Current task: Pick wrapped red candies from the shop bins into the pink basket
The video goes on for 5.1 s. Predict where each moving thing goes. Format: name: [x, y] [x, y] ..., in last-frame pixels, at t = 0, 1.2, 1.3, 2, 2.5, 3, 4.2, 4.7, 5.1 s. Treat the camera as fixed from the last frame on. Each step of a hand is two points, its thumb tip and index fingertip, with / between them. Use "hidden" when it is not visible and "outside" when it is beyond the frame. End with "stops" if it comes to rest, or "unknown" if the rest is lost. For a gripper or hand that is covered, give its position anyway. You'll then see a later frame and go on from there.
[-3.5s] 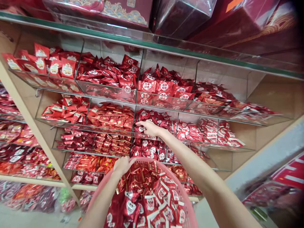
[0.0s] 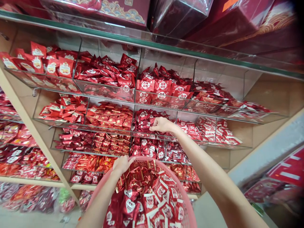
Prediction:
dark red candy packet with white heart: hidden hidden hidden hidden hidden [156, 126] [146, 156] hidden hidden

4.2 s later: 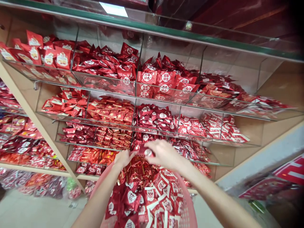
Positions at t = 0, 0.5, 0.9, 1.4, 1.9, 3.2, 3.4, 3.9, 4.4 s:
dark red candy packet with white heart: hidden hidden hidden hidden [168, 122] [121, 225] hidden hidden hidden
right hand: [148, 157]/[145, 150] outside/[119, 224] unknown

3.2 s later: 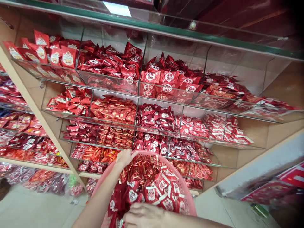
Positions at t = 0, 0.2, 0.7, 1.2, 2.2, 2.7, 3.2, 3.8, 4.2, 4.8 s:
dark red candy packet with white heart: hidden hidden hidden [174, 127] [136, 170] [115, 219] [116, 213] hidden hidden hidden
right hand: outside outside/[129, 225] [129, 205]/[126, 199] [172, 128]/[176, 128] [146, 169]/[145, 178] [124, 214]/[127, 224] [123, 209]/[126, 217] [158, 130]/[156, 133] [161, 119]/[162, 117] [160, 130]/[156, 126]

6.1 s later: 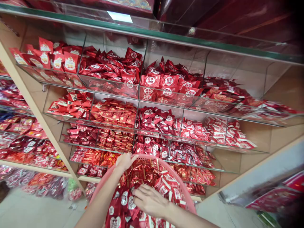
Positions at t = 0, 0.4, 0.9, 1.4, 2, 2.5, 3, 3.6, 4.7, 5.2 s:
dark red candy packet with white heart: hidden hidden hidden hidden [166, 124] [169, 125] [125, 207] [115, 202] hidden hidden
right hand: [136, 202]/[137, 202] [161, 139]/[156, 136] [160, 126]/[164, 123] [166, 122]/[167, 123] [165, 125]/[168, 120] [169, 130]/[172, 125] [129, 222]/[130, 207] [120, 193]/[118, 193] outside [142, 224]/[142, 222]

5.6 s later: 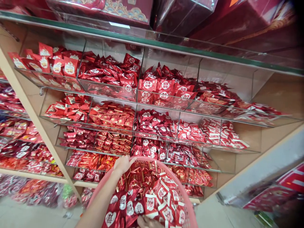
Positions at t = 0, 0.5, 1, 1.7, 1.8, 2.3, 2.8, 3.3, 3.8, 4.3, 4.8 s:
dark red candy packet with white heart: hidden [163, 129] [165, 127] [136, 194] [140, 197] [140, 215] [138, 219] hidden hidden hidden hidden
dark red candy packet with white heart: hidden hidden hidden hidden hidden hidden hidden hidden [165, 130] [168, 129] [147, 171]

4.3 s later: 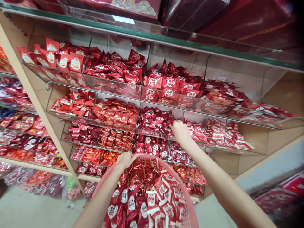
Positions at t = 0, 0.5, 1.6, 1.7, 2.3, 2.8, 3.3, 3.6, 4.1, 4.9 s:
dark red candy packet with white heart: [171, 127] [150, 168] hidden hidden hidden hidden hidden hidden hidden hidden
dark red candy packet with white heart: hidden hidden hidden hidden hidden [164, 128] [176, 129] [141, 184] [133, 198] hidden
right hand: [175, 126]/[174, 127] [159, 162]/[159, 169] [128, 182]/[129, 183] unknown

